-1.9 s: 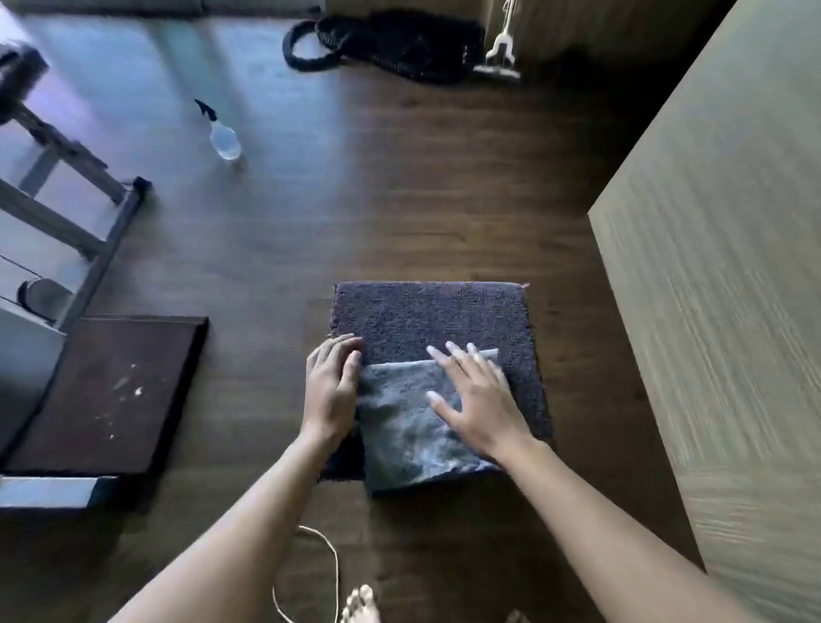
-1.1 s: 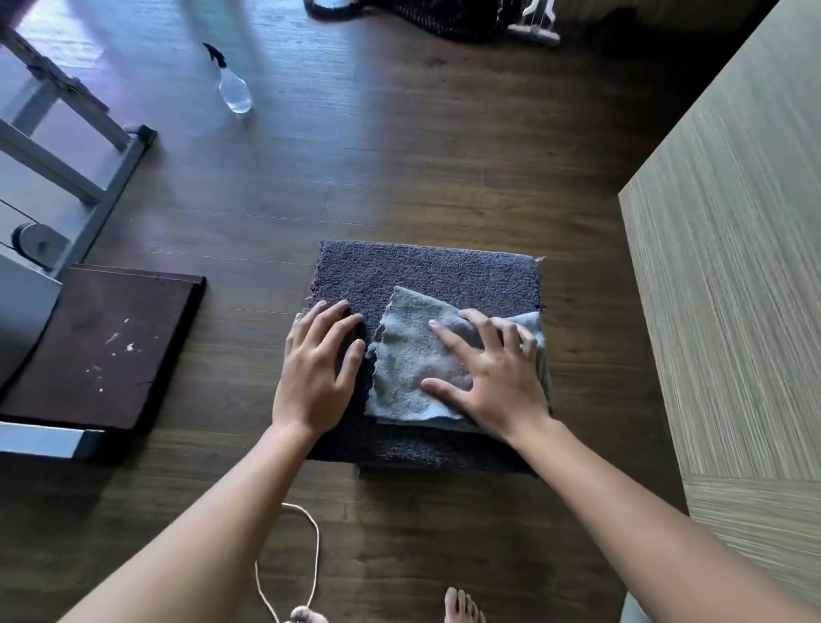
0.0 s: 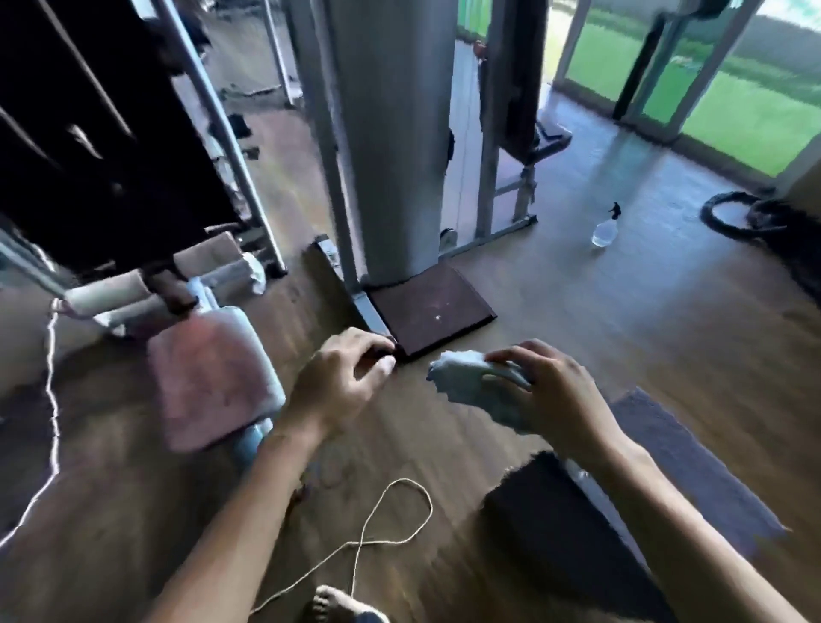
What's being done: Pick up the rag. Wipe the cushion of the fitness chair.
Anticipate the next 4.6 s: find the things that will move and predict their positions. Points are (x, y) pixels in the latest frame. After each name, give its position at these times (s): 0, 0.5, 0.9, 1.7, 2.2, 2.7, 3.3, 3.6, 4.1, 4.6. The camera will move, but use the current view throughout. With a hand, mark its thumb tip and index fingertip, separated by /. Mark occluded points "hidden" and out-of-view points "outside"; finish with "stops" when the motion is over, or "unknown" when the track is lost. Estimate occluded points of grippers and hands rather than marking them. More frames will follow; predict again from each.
light blue-gray rag: (485, 388) (192, 377) (182, 390) (214, 400) (220, 405) (190, 395) (231, 389) (217, 352) (216, 357) (204, 351)
left hand: (390, 359)/(395, 352) (32, 422)/(50, 420) (116, 418)/(123, 414) (151, 423)/(154, 414) (153, 423)/(157, 414) (141, 431)/(140, 422) (157, 413)/(155, 409) (159, 403)/(155, 393) stops
right hand: (485, 378)/(483, 362) (183, 360)/(181, 351) (180, 387)/(169, 374) (196, 419)/(194, 412) (201, 424)/(197, 417) (172, 415)/(164, 410) (220, 406)/(212, 401) (203, 364)/(194, 357) (205, 372)/(196, 368) (186, 362)/(176, 356)

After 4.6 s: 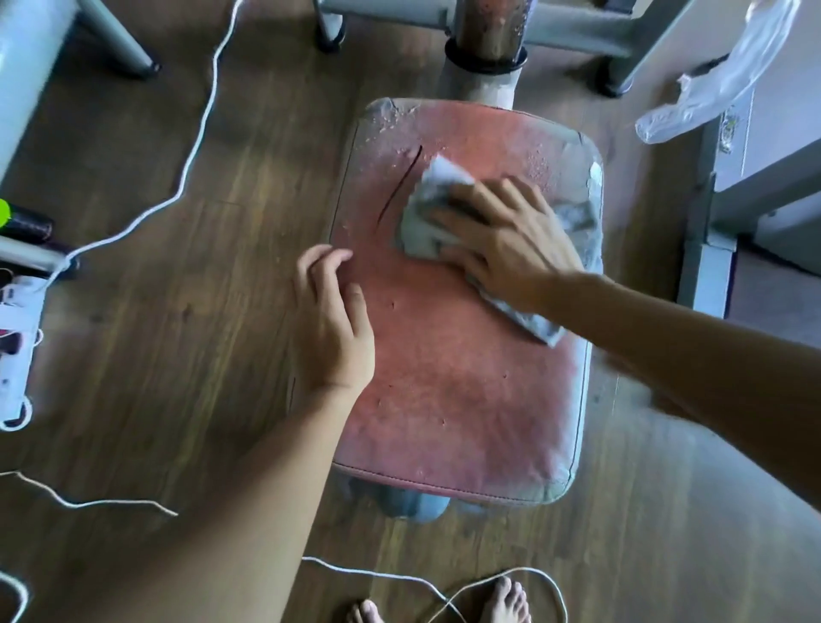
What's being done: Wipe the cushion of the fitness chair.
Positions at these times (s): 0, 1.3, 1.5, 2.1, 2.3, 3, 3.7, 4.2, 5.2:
light blue-gray rag: (498, 236) (428, 206) (537, 224) (512, 352) (522, 302) (546, 251) (546, 250) (553, 267) (575, 511)
left hand: (344, 288)/(344, 255) (335, 285)/(328, 250) (338, 284)/(333, 250) (343, 288)/(343, 254) (343, 288)/(341, 253) (409, 337)/(403, 310) (442, 357)/(436, 327) (450, 367)/(450, 340) (501, 420)/(513, 410)
right hand: (446, 236)/(433, 198) (373, 223)/(368, 195) (494, 226)/(482, 190) (454, 367)/(448, 327) (475, 321)/(459, 289) (503, 250)/(491, 219) (501, 257)/(489, 227) (496, 273)/(491, 248) (597, 478)/(595, 458)

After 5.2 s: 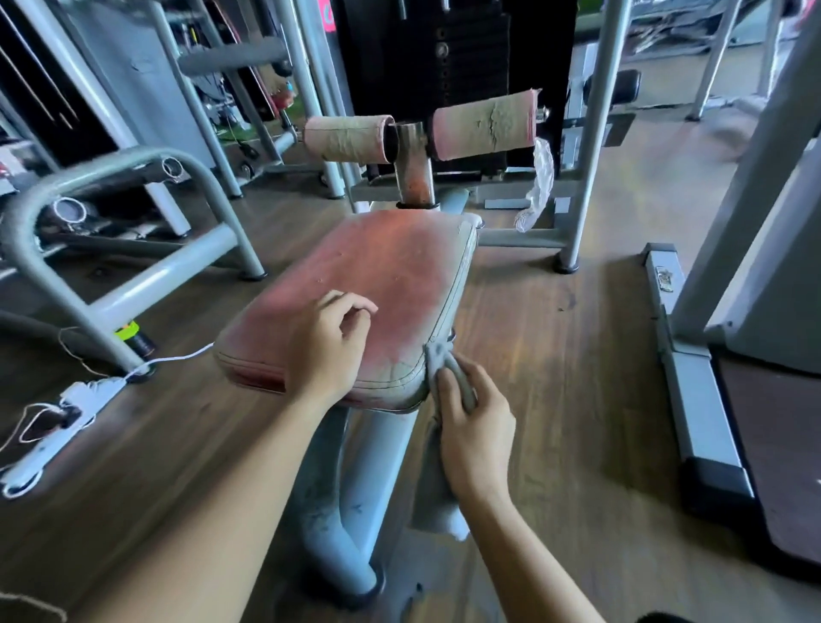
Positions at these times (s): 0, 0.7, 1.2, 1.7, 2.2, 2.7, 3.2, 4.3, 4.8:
light blue-gray rag: (440, 430) (444, 423) (453, 347) (444, 359) (446, 370) (466, 298) (469, 277) (463, 230) (448, 225)
left hand: (361, 314)/(375, 316) (363, 309)/(378, 312) (362, 302)/(377, 308) (360, 301)/(376, 309) (361, 303)/(374, 308) (370, 313)/(376, 302) (386, 277)/(384, 266) (372, 247)/(361, 241) (370, 246)/(359, 241)
right hand: (447, 373)/(443, 354) (442, 358)/(435, 352) (456, 279)/(452, 275) (449, 296)/(448, 286) (444, 305)/(448, 291) (464, 239)/(464, 243) (472, 225)/(470, 229) (428, 201)/(424, 210) (409, 200)/(408, 211)

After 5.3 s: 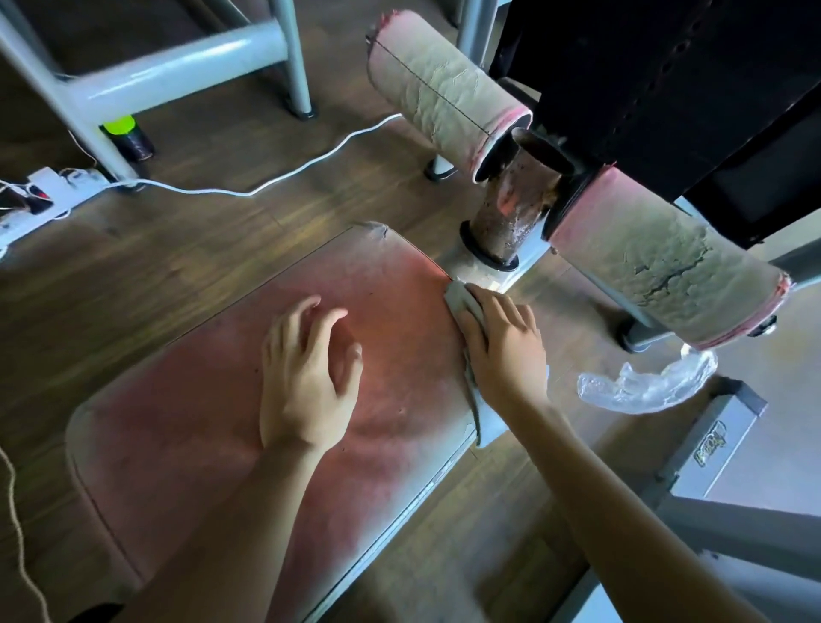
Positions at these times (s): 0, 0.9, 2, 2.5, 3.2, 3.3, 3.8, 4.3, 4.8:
light blue-gray rag: (485, 366) (448, 317) (409, 284) (449, 308) (350, 462) (345, 458) (265, 574) (211, 590) (174, 498)
left hand: (350, 346)/(340, 316) (334, 340)/(323, 311) (337, 341)/(321, 310) (335, 339)/(328, 313) (146, 386)/(165, 396) (136, 384)/(159, 392) (156, 383)/(177, 382) (152, 525)/(178, 517) (170, 502)/(228, 426)
right hand: (467, 308)/(464, 291) (415, 251)/(423, 258) (370, 223)/(375, 224) (374, 284)/(372, 263) (268, 406)/(296, 367) (273, 398)/(301, 361) (182, 473)/(230, 436) (211, 575)/(245, 538) (299, 527)/(304, 496)

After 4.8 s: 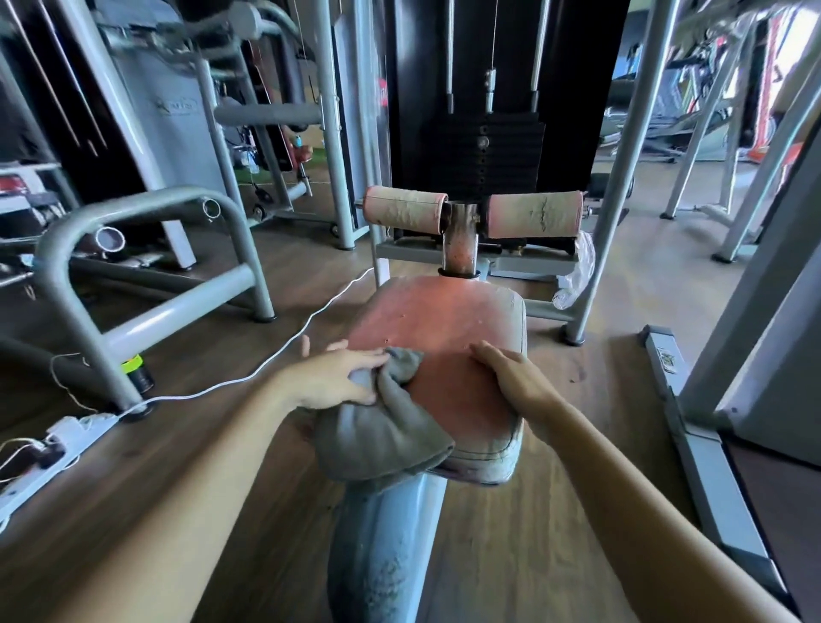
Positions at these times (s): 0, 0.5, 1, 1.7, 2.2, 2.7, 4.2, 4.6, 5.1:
light blue-gray rag: (380, 426) (374, 426) (383, 436) (380, 380) (362, 395) (373, 416) (311, 485) (323, 480) (308, 479)
left hand: (388, 402)/(394, 357) (413, 390)/(399, 356) (404, 395)/(376, 381) (394, 357)/(398, 369) (398, 359)/(408, 357) (417, 397)/(414, 381) (296, 457)/(275, 438) (315, 446)/(302, 432) (289, 446)/(281, 441)
right hand: (476, 341)/(464, 358) (464, 365)/(457, 354) (464, 367)/(454, 359) (466, 367)/(456, 358) (469, 369)/(456, 360) (472, 368)/(457, 360) (384, 400)/(363, 378) (381, 399)/(364, 378) (379, 394)/(365, 374)

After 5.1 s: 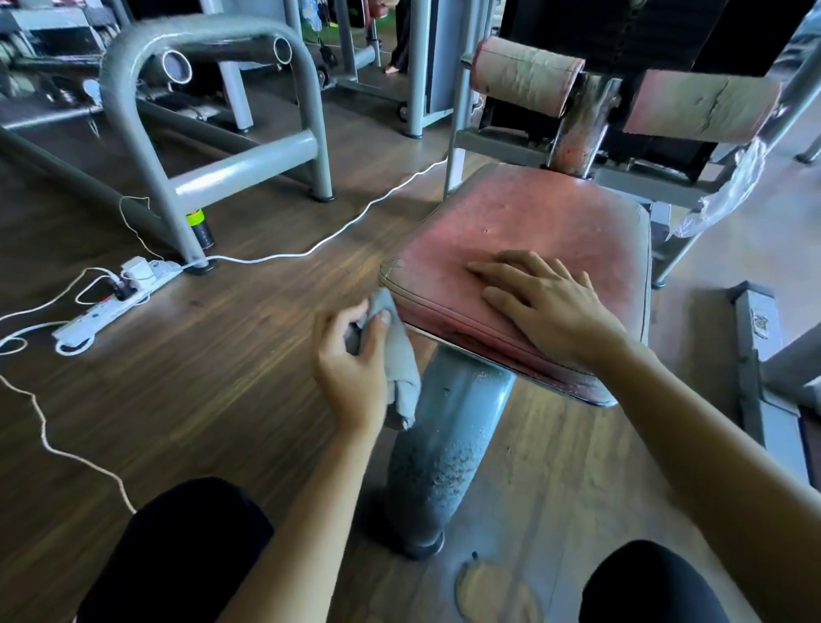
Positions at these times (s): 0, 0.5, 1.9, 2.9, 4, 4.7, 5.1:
light blue-gray rag: (393, 357) (474, 392) (503, 418) (564, 433) (488, 398) (502, 277) (496, 287)
left hand: (377, 321)/(369, 314) (470, 355)/(464, 340) (489, 371)/(481, 350) (548, 382)/(548, 379) (478, 347)/(471, 340) (502, 240)/(483, 231) (426, 203)/(438, 206)
right hand: (488, 284)/(470, 260) (528, 294)/(508, 271) (543, 303)/(518, 284) (553, 293)/(527, 283) (555, 294)/(531, 286) (585, 241)/(563, 230) (501, 251)/(497, 236)

